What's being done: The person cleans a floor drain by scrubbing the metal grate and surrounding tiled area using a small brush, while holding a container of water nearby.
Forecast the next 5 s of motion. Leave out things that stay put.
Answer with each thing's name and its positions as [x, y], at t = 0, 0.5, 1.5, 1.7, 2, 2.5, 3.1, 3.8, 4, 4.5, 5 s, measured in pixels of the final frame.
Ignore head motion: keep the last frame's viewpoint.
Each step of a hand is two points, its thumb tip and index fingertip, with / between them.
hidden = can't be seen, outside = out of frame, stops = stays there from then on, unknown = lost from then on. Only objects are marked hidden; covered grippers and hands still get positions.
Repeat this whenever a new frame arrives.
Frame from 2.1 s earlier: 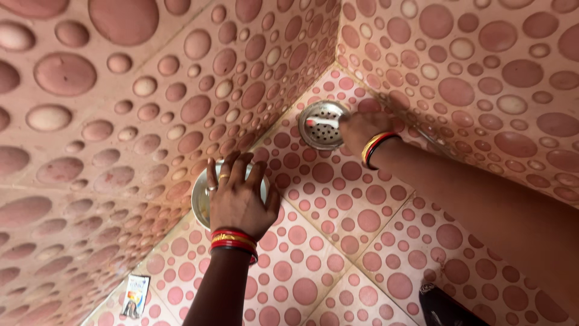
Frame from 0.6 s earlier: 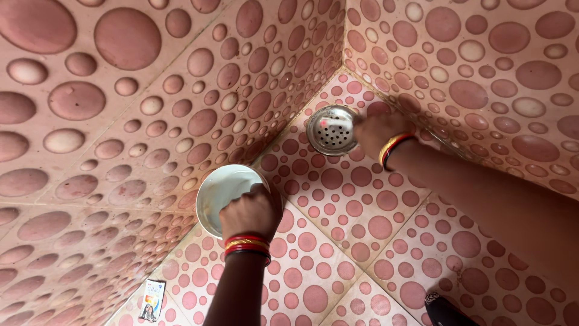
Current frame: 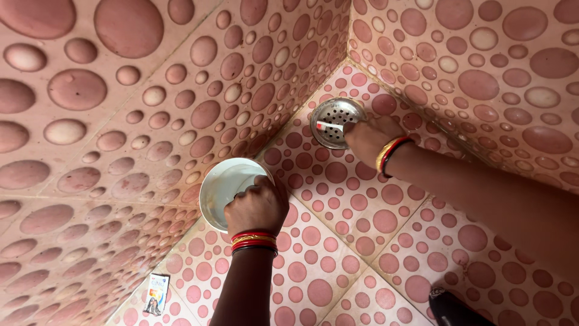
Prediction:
small white and red toothbrush: [333, 127] [337, 129] [332, 127] [335, 135] [333, 133] [337, 139] [332, 127] [334, 136] [330, 127] [334, 138] [334, 139]
right hand: [365, 142]/[364, 140] [369, 143]/[368, 134] [361, 139]/[360, 136] [371, 149]/[366, 147] [359, 152]/[360, 152] [362, 154]/[361, 149] [354, 147]/[353, 149] [359, 155]/[356, 149] [354, 146]/[352, 144] [354, 157]/[353, 151] [352, 163]/[353, 159]

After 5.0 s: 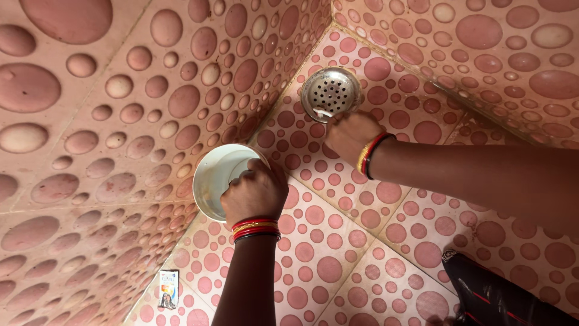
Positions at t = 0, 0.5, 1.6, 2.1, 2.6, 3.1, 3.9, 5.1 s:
small white and red toothbrush: [327, 114] [323, 105] [324, 113] [324, 105] [319, 102] [322, 108] [321, 113] [322, 102]
right hand: [348, 136]/[349, 132] [344, 128]/[346, 124] [342, 135]/[343, 129] [344, 130]/[343, 125] [337, 128]/[337, 126] [336, 139]/[340, 138] [340, 146]/[340, 139] [330, 138]/[331, 129]

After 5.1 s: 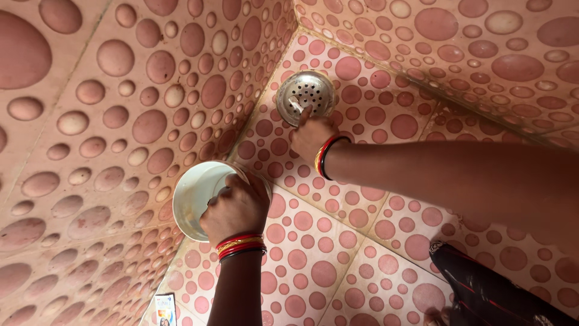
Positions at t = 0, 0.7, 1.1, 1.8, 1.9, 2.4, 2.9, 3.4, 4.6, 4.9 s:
small white and red toothbrush: [298, 106] [301, 109] [300, 111] [306, 114] [303, 108] [297, 104] [298, 111] [300, 113] [296, 108] [302, 119]
right hand: [310, 141]/[310, 132] [323, 147]/[322, 146] [319, 145]/[319, 139] [332, 140]/[330, 139] [324, 134]/[325, 139] [317, 134]/[316, 134] [318, 136]/[317, 136] [323, 137]/[320, 138] [320, 135]/[316, 136] [329, 142]/[329, 145]

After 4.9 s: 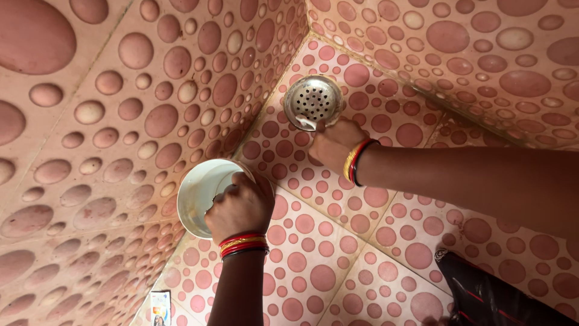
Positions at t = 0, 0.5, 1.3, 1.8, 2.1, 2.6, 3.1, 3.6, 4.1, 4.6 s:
small white and red toothbrush: [308, 123] [308, 118] [311, 127] [309, 126] [305, 115] [307, 123] [308, 125] [309, 121] [307, 115] [304, 112]
right hand: [333, 147]/[333, 150] [330, 142]/[328, 140] [333, 153]/[330, 155] [329, 152]/[325, 155] [328, 147]/[324, 150] [329, 151]/[329, 153] [328, 150]/[323, 152] [325, 145]/[320, 148] stops

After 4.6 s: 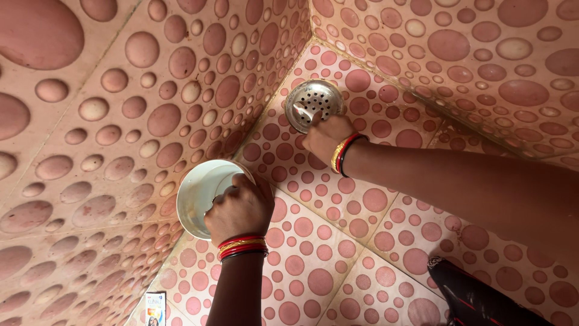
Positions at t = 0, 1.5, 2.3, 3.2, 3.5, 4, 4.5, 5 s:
small white and red toothbrush: [306, 113] [310, 124] [309, 125] [306, 117] [306, 115] [305, 115] [311, 128] [311, 129]
right hand: [324, 143]/[321, 147] [330, 151]/[327, 155] [330, 152]/[328, 152] [328, 146]/[324, 149] [327, 148]/[323, 151] [327, 150]/[323, 151] [332, 165]/[332, 167] [333, 170]/[332, 166]

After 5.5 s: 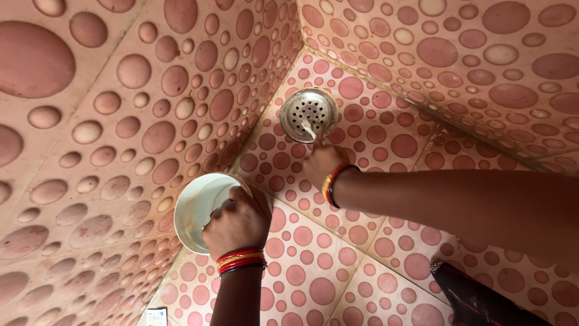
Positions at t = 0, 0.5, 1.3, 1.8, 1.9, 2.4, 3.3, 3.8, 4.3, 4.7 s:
small white and red toothbrush: [310, 130] [318, 120] [320, 112] [318, 116] [322, 127] [322, 130] [328, 121] [320, 112] stops
right hand: [324, 176]/[323, 175] [332, 175]/[332, 174] [340, 174]/[339, 171] [336, 162]/[334, 159] [340, 166]/[338, 163] [344, 166]/[342, 161] [344, 157]/[342, 155] [338, 158]/[340, 154] stops

